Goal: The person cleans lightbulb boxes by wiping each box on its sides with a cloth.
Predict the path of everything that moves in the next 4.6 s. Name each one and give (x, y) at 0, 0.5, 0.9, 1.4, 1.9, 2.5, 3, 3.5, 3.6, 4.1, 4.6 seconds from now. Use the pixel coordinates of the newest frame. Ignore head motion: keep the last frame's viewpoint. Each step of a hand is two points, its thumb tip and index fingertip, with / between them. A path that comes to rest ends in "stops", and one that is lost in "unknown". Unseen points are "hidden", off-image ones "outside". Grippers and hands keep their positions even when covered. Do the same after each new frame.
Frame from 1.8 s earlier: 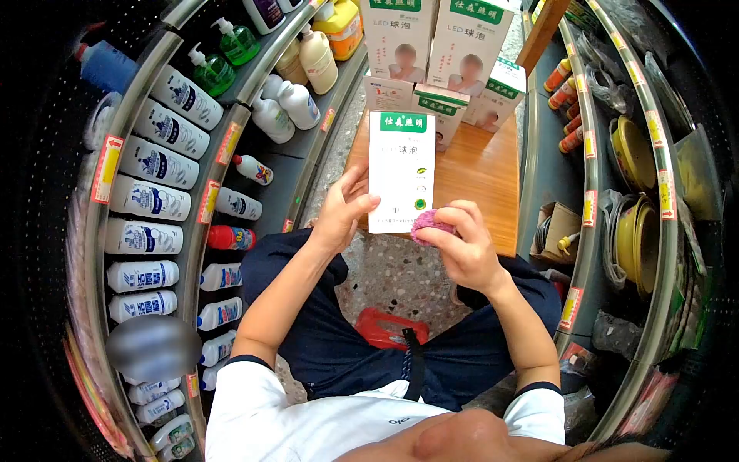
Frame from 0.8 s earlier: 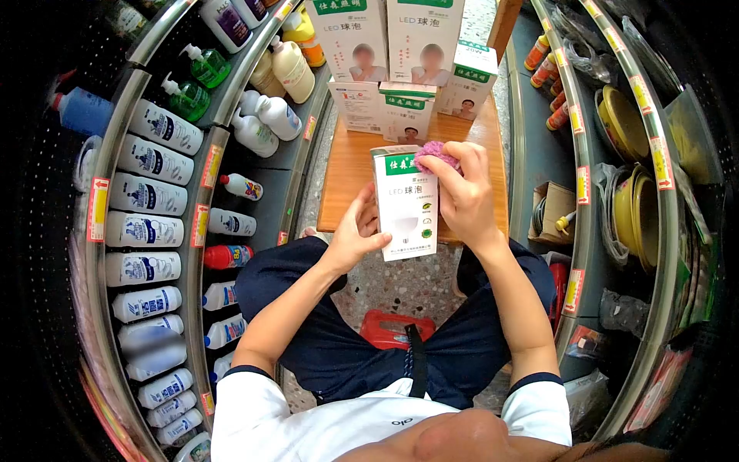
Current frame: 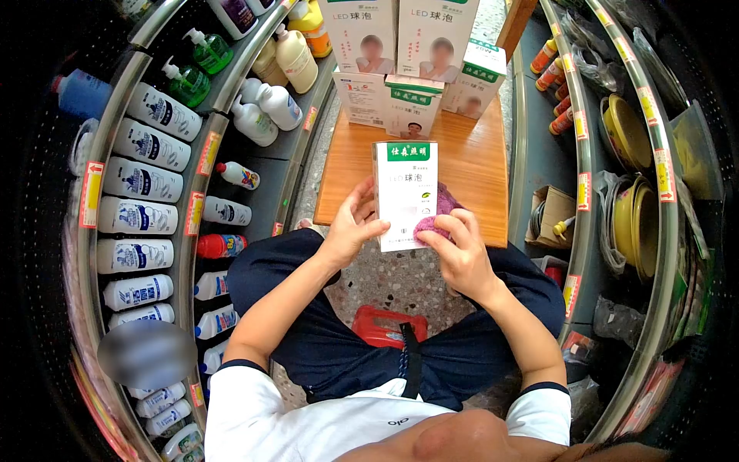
pink-purple cloth: (434, 222) (436, 221) (428, 190) (429, 155) (422, 197) (423, 233) (418, 208) (429, 157) (427, 156) (413, 207) (438, 219)
left hand: (390, 223)/(375, 178) (391, 223)/(372, 174) (398, 232)/(378, 177) (402, 237)/(380, 177) (399, 229)/(379, 177) (399, 225)/(376, 176) (405, 233)/(372, 173) (414, 242)/(379, 172) (414, 242)/(378, 171) (405, 234)/(373, 173) (372, 196)/(378, 179)
right hand: (438, 248)/(424, 234) (433, 251)/(421, 236) (428, 214)/(416, 193) (432, 182)/(419, 157) (424, 220)/(411, 199) (425, 257)/(410, 246) (422, 229)/(409, 212) (429, 184)/(416, 161) (426, 183)/(415, 159) (417, 227)/(405, 212) (442, 222)/(430, 216)

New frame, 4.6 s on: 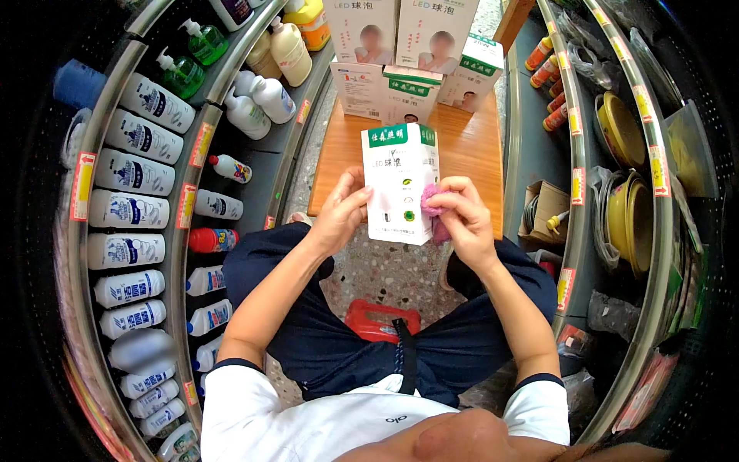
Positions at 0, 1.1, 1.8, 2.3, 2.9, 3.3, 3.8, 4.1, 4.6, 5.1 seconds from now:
white and green lightbulb box: (400, 184) (389, 172) (407, 186) (408, 188) (410, 185) (408, 185) (404, 180) (406, 185) (402, 184) (396, 180)
pink-purple cloth: (435, 209) (416, 213) (432, 169) (436, 156) (429, 219) (421, 222) (412, 204) (421, 167) (402, 175) (428, 215)
left hand: (369, 186)/(374, 170) (373, 187)/(357, 154) (393, 215)/(370, 161) (394, 217)/(371, 163) (400, 207)/(370, 160) (400, 214)/(367, 165) (404, 234)/(366, 160) (408, 238)/(369, 158) (398, 231)/(371, 163) (375, 171)/(378, 162)
right hand: (439, 213)/(427, 206) (423, 231)/(406, 222) (437, 191)/(422, 173) (441, 177)/(427, 157) (436, 238)/(422, 224) (429, 243)/(413, 232) (419, 226)/(407, 208) (420, 192)/(410, 170) (404, 200)/(393, 180) (394, 247)/(385, 230)

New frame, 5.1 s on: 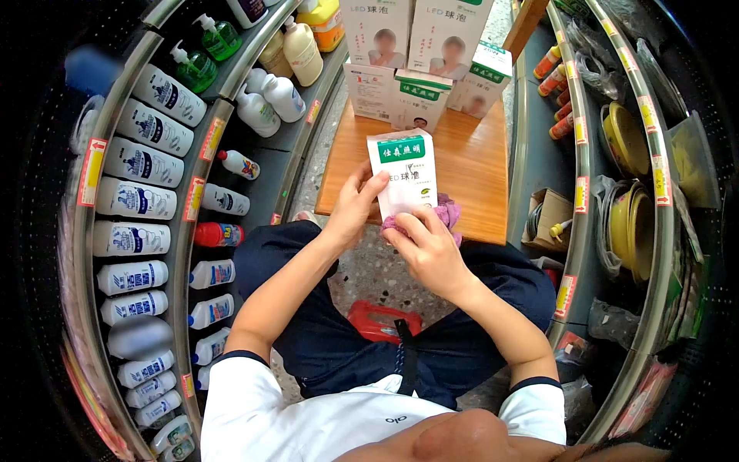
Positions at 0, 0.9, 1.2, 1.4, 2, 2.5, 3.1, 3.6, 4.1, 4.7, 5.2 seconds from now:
white and green lightbulb box: (404, 181) (371, 151) (371, 147) (382, 156) (384, 155) (372, 147) (356, 143) (363, 146) (395, 172) (385, 168) (372, 151)
pink-purple cloth: (434, 216) (407, 185) (454, 159) (430, 151) (392, 180) (405, 186) (397, 184) (406, 188) (458, 148) (416, 182) (423, 209)
left hand: (384, 171)/(387, 163) (340, 142)/(357, 140) (326, 134)/(368, 132) (343, 142)/(391, 140) (342, 148)/(385, 147) (325, 142)/(369, 138) (310, 142)/(353, 127) (316, 144)/(367, 131) (357, 157)/(401, 156) (350, 157)/(397, 160) (326, 141)/(362, 135)
right hand: (400, 246)/(392, 230) (413, 203)/(399, 187) (455, 164)/(454, 140) (429, 172)/(422, 145) (397, 205)/(378, 182) (411, 206)/(395, 186) (406, 206)/(391, 181) (410, 207)/(396, 187) (452, 170)/(448, 144) (407, 210)/(396, 184) (434, 219)/(417, 203)

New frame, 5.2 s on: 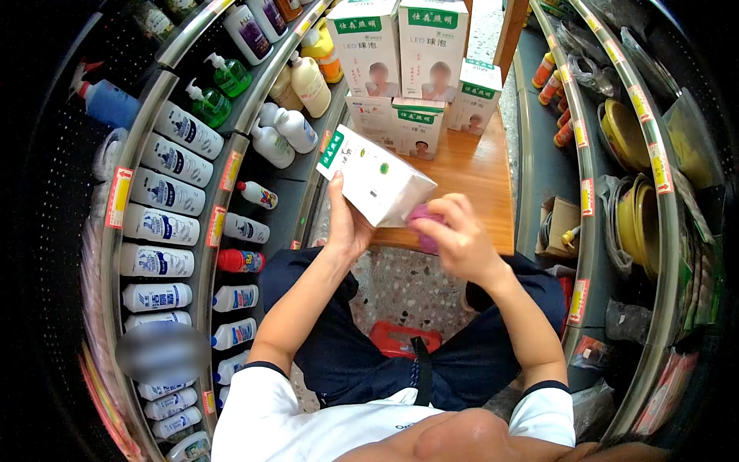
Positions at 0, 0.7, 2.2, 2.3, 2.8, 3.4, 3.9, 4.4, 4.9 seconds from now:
white and green lightbulb box: (376, 176) (461, 195) (502, 180) (502, 179) (491, 152) (486, 118) stops
pink-purple cloth: (425, 225) (528, 226) (527, 253) (525, 253) (516, 239) (489, 167) (474, 209) (455, 215) (431, 231)
white and green lightbulb box: (476, 98) (476, 98) (521, 80) (546, 71) (425, 172) (379, 170) (371, 162) stops
left hand: (334, 169)/(367, 162) (455, 226)/(431, 171) (512, 85)/(536, 28) (532, 70)/(567, 10) (382, 195)/(436, 94) (373, 180)/(396, 104) (453, 240)/(447, 197) (424, 215)/(428, 205) (435, 207)/(449, 196)
right hand: (436, 234)/(419, 220) (549, 198)/(544, 180) (501, 216)/(548, 162) (499, 217)/(543, 164) (491, 185)/(512, 151) (490, 145)/(501, 147) (498, 149)/(480, 154) (491, 165)/(481, 179) (449, 256)/(449, 185)

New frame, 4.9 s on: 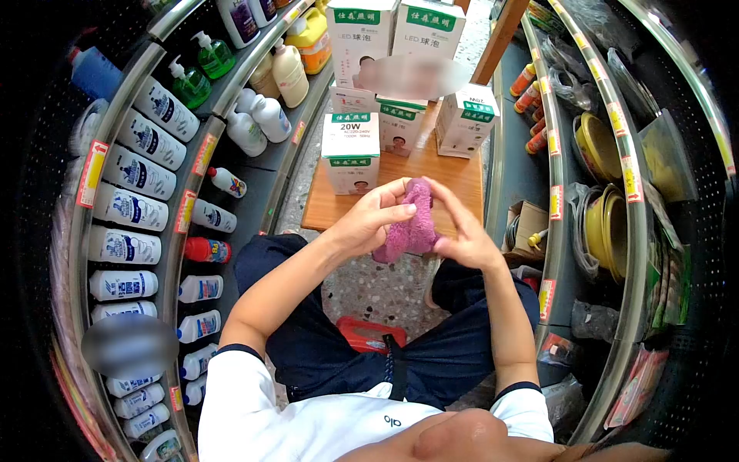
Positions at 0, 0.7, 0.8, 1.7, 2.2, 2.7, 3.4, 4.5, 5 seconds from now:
pink-purple cloth: (409, 223) (474, 194) (474, 188) (379, 211) (409, 199) (397, 202) (392, 209) (410, 209) (413, 182)
white and green lightbulb box: (351, 154) (351, 154) (351, 154) (371, 180) (374, 183) (373, 181) (375, 183) (377, 195) (383, 197)
left hand: (414, 200)/(428, 190) (340, 178)/(304, 129) (341, 177)/(303, 111) (373, 212)/(339, 155) (367, 213)/(343, 159) (372, 208)/(344, 157) (371, 211)/(345, 159) (364, 224)/(355, 162) (366, 226)/(364, 166)
right hand: (425, 248)/(427, 180) (526, 179)/(494, 145) (520, 173)/(491, 142) (381, 229)/(367, 213) (413, 218)/(400, 197) (398, 223)/(387, 199) (396, 225)/(385, 209) (419, 228)/(404, 214) (422, 201)/(411, 185)

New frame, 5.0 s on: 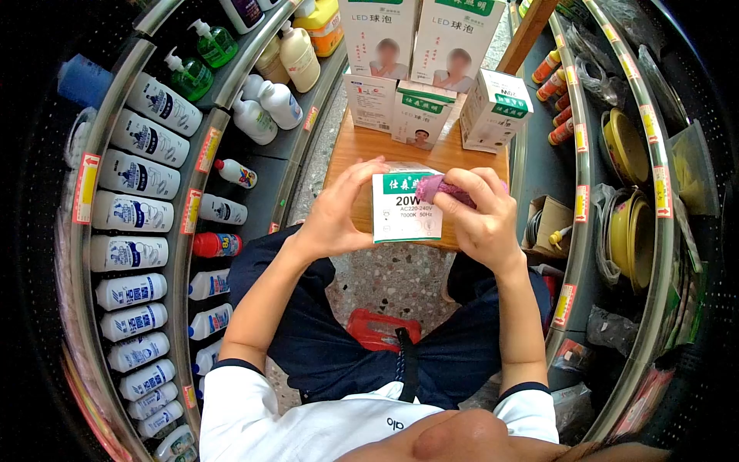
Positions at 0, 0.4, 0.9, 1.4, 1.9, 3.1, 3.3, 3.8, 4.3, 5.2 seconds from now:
pink-purple cloth: (441, 191) (472, 166) (417, 223) (421, 198) (458, 171) (417, 169) (450, 152) (388, 220) (443, 221) (457, 204)
white and green lightbulb box: (406, 203) (410, 209) (405, 204) (408, 207) (411, 206) (409, 212) (413, 205) (406, 193) (406, 191) (397, 188)
left hand: (387, 234)/(385, 169) (390, 238)/(392, 177) (385, 233)/(384, 167) (387, 232)/(393, 170) (391, 235)/(392, 170) (390, 234)/(398, 173) (390, 236)/(391, 166) (394, 228)/(382, 157) (392, 223)/(379, 156) (387, 224)/(369, 154)
right hand: (451, 212)/(440, 194) (476, 184)/(475, 168) (422, 247)/(411, 234) (431, 221)/(419, 203) (462, 188)/(462, 174) (430, 193)/(416, 167) (466, 172)/(459, 147) (411, 231)/(394, 213) (460, 226)/(447, 218) (464, 211)/(475, 206)

